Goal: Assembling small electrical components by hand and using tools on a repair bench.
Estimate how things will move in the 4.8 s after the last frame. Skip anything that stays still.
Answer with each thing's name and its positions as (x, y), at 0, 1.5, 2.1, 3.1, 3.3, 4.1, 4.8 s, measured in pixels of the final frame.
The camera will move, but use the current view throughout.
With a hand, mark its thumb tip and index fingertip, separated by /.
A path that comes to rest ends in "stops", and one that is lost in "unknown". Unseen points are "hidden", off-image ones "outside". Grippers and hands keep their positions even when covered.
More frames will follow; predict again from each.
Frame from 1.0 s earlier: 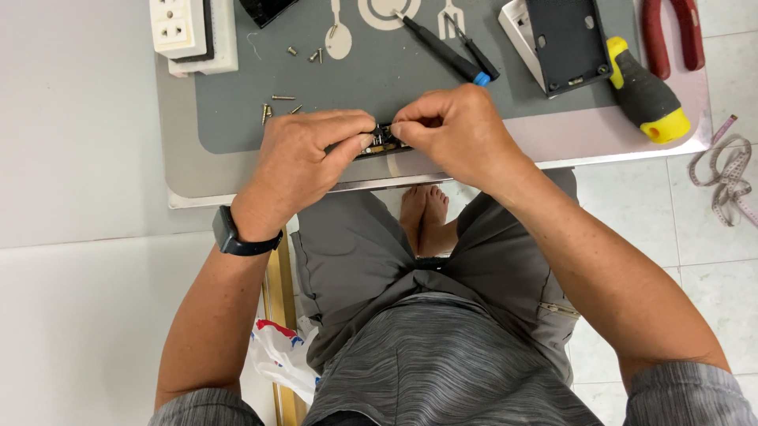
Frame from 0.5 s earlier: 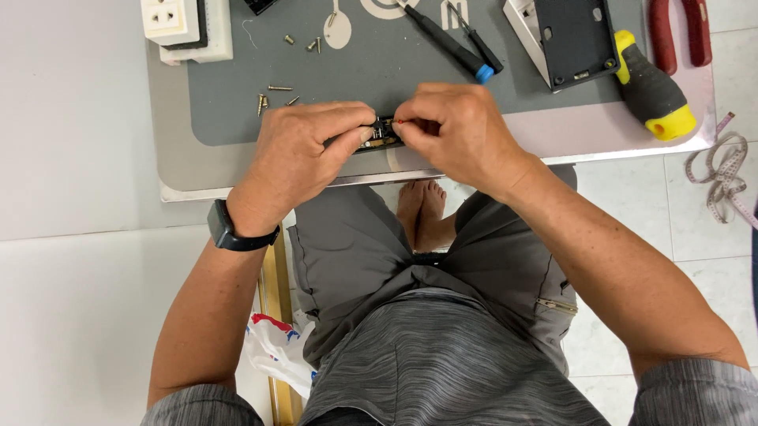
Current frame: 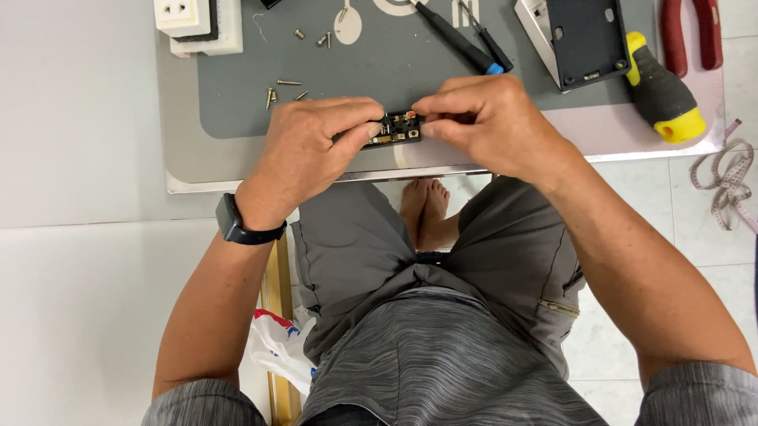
left hand: (373, 118)/(375, 125) (369, 121)/(375, 125) (371, 123)/(391, 116) (374, 122)/(386, 118) (374, 122)/(392, 116) (375, 121)/(377, 127) (375, 120)/(373, 128)
right hand: (421, 128)/(410, 113) (401, 121)/(401, 136) (409, 132)/(403, 118) (412, 132)/(409, 120) (422, 140)/(414, 117) (405, 116)/(410, 135) (412, 124)/(414, 136)

